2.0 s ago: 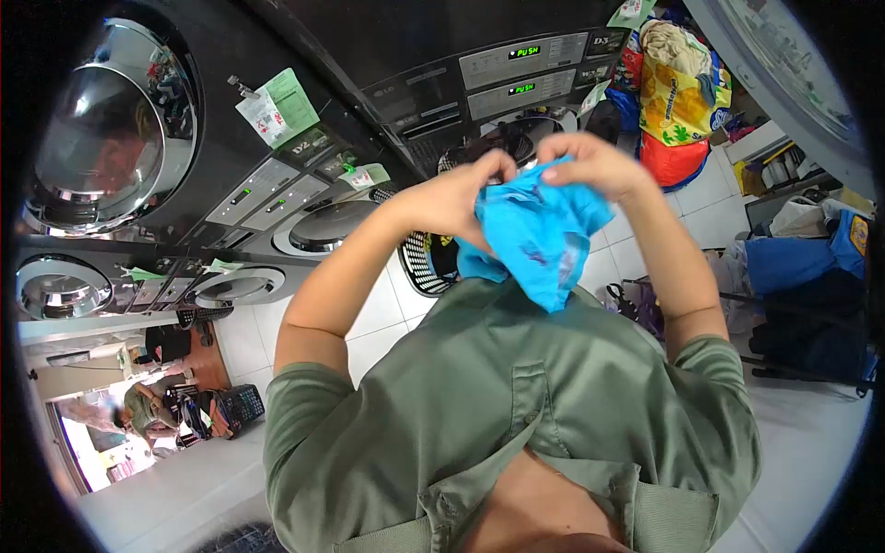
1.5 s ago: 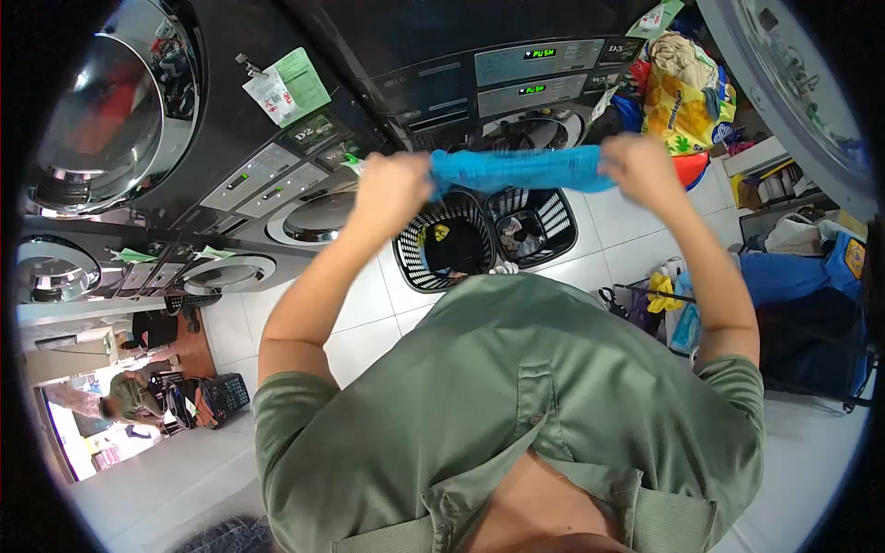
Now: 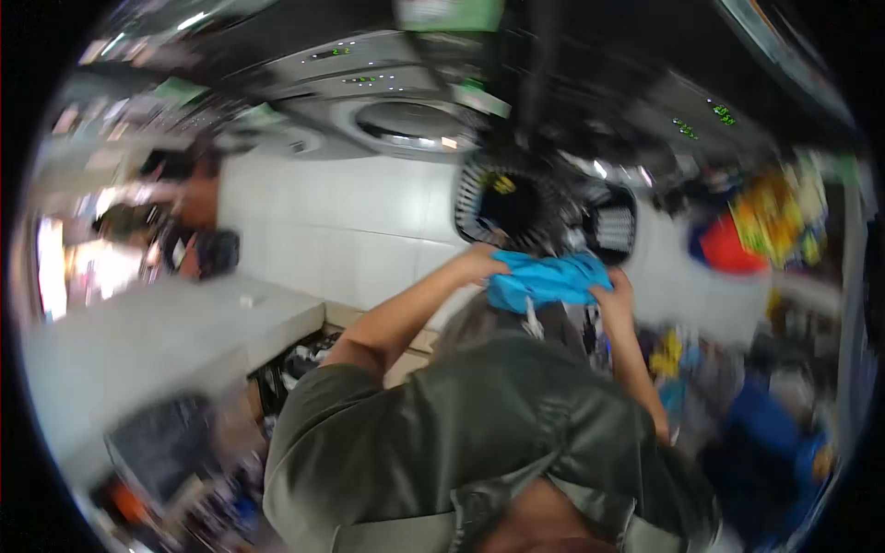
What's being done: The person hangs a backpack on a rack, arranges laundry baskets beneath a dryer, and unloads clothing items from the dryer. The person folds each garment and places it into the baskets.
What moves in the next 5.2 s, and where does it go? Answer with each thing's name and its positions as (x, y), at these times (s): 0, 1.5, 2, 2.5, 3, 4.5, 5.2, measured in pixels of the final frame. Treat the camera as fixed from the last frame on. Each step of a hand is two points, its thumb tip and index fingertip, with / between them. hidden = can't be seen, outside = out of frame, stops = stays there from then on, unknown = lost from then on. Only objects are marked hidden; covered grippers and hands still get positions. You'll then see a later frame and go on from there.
bright blue garment: (548, 279) (503, 200) stops
teal leaf-print garment: hidden (738, 203) (704, 161) (453, 182) (337, 225) (728, 329) (692, 207)
small black garment: hidden (655, 242) (636, 184) (546, 235) (512, 220) stops
left hand: (511, 271)/(508, 269) (723, 151)/(741, 180) (588, 80)/(633, 86) (345, 147)/(366, 132) (315, 234)/(301, 203) (737, 232)/(722, 223) unknown
right hand: (595, 287)/(598, 280) (760, 231)/(747, 209) (745, 273)/(732, 264) (641, 233)/(625, 246) (529, 197)/(541, 172) (810, 175)/(810, 165) (614, 275)/(627, 254)

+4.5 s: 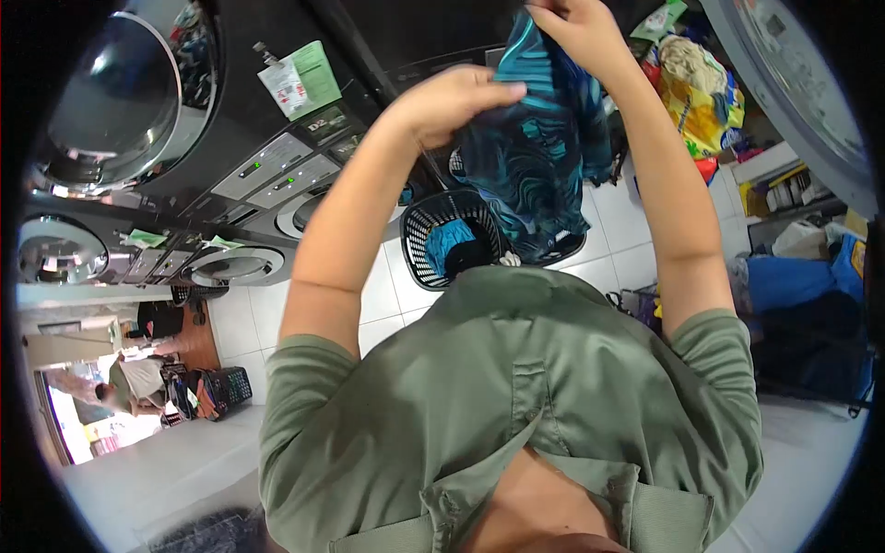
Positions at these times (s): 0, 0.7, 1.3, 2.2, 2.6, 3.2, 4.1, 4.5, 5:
teal leaf-print garment: (539, 145) (334, 108) (469, 188) (491, 153) (505, 277) (508, 285) (456, 237) stops
large black garment: hidden hidden hidden hidden hidden hidden outside outside (588, 24)
right hand: (534, 8)/(537, 5) (530, 230)/(533, 207) (700, 104)/(692, 101) (608, 138)/(613, 119) (608, 303)/(613, 289) (541, 258)/(550, 240) outside outside (591, 206)/(579, 190)

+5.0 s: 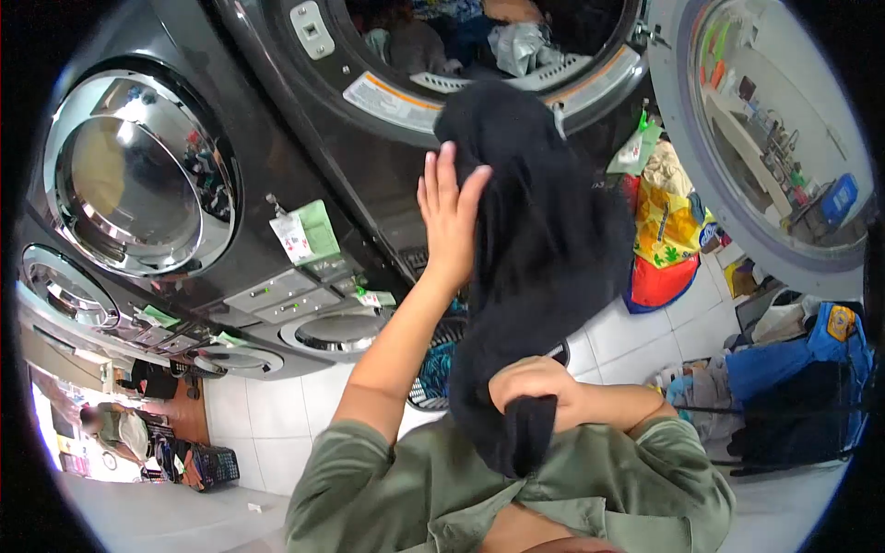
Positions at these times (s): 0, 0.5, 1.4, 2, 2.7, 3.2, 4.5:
large black garment: (532, 249) (580, 263) (490, 296) (466, 293) (472, 385) (481, 389) (421, 359)
left hand: (471, 196)/(481, 169) (461, 281)/(458, 262) (516, 288)/(515, 267) (347, 300)/(345, 295) (283, 358)/(298, 356) (364, 377)/(383, 385) (374, 371)/(357, 367)
right hand: (513, 417)/(504, 408) (749, 223)/(744, 223) (491, 303)/(495, 259) (608, 228)/(587, 208) (676, 339)/(668, 331) (574, 338)/(566, 347) (467, 124)/(468, 105)

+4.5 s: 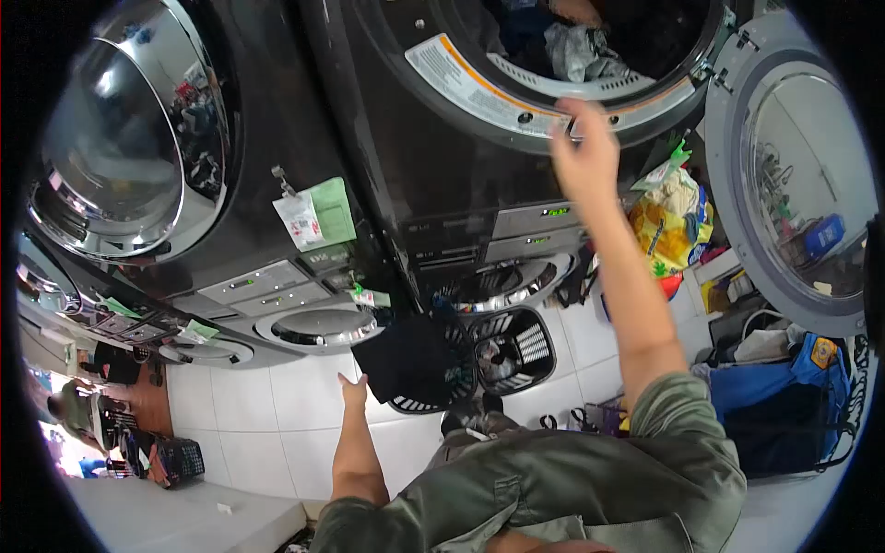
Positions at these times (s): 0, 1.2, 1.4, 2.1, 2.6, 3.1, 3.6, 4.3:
large black garment: (408, 359) (436, 367) (436, 367) (436, 367) (436, 367) (436, 367) hidden hidden
gray-green shorts with dark waistband: (581, 53) (559, 326) (538, 315) (495, 368) (495, 290) (501, 432) (427, 350) hidden
peach garment: (575, 11) (575, 11) (575, 11) (575, 11) (575, 11) (575, 11) (575, 11) (556, 58)
left hand: (368, 377)/(348, 371) (565, 319)/(569, 281) (498, 327)/(492, 303) (432, 329)/(426, 315) (426, 245)/(483, 255) (476, 451)/(471, 446) (402, 380)/(376, 380) (487, 306)/(484, 272)
right hand: (558, 125)/(565, 106) (595, 302)/(594, 280) (593, 284)/(584, 263) (558, 294)/(542, 300) (537, 305)/(532, 286) (529, 434)/(527, 428) (495, 237)/(509, 206) (619, 87)/(623, 77)

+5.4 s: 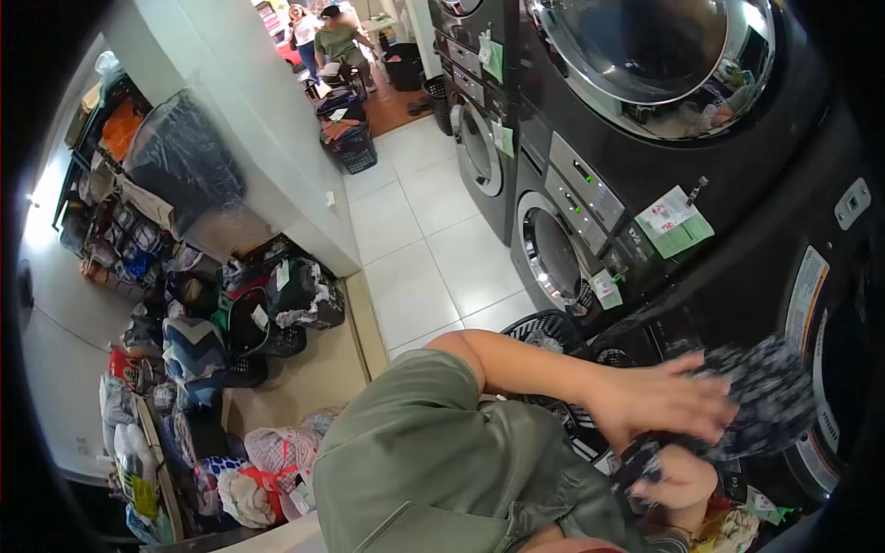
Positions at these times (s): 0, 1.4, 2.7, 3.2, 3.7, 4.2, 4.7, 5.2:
black garment with white pattern: (740, 401) (514, 423) (479, 396) (565, 353) (579, 471) stops
dark navy garment: hidden hidden hidden hidden (855, 400) (762, 417) (626, 475) (627, 427)
left hand: (630, 464)/(710, 437) (441, 368)/(465, 369) (451, 394)/(441, 411) (514, 351)/(518, 326) (513, 362)/(517, 335) (694, 423)/(715, 384) (629, 448)/(634, 445) (667, 387)/(661, 379)
right hand: (631, 489)/(636, 477) (645, 434)/(643, 421) (511, 420)/(515, 420) (559, 389)/(589, 386) unknown

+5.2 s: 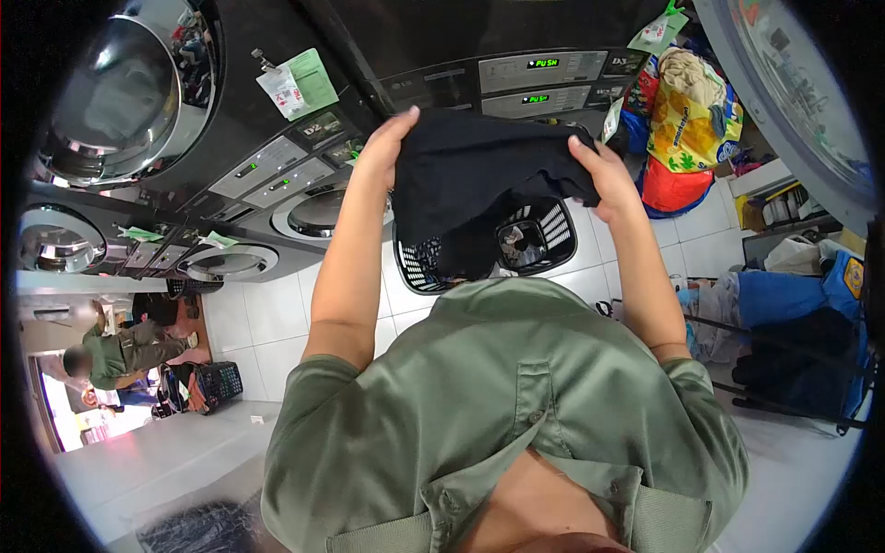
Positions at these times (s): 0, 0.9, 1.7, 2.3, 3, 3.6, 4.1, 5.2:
dark navy garment: (477, 173) (510, 175) (380, 314) (369, 412) (440, 415) (378, 364) (414, 266) hidden
left hand: (434, 121)/(440, 125) (443, 132)/(442, 119) (295, 374)/(333, 353) (385, 473)/(393, 460) (442, 427)/(449, 418) (387, 371)/(378, 361) (429, 416)/(431, 413) (529, 438)/(532, 440)
right hand: (572, 142)/(563, 146) (583, 108)/(569, 88) (520, 185)/(499, 193) (353, 311)/(367, 309) (393, 371)/(412, 358) (373, 331)/(385, 342) (406, 245)/(408, 257) outside

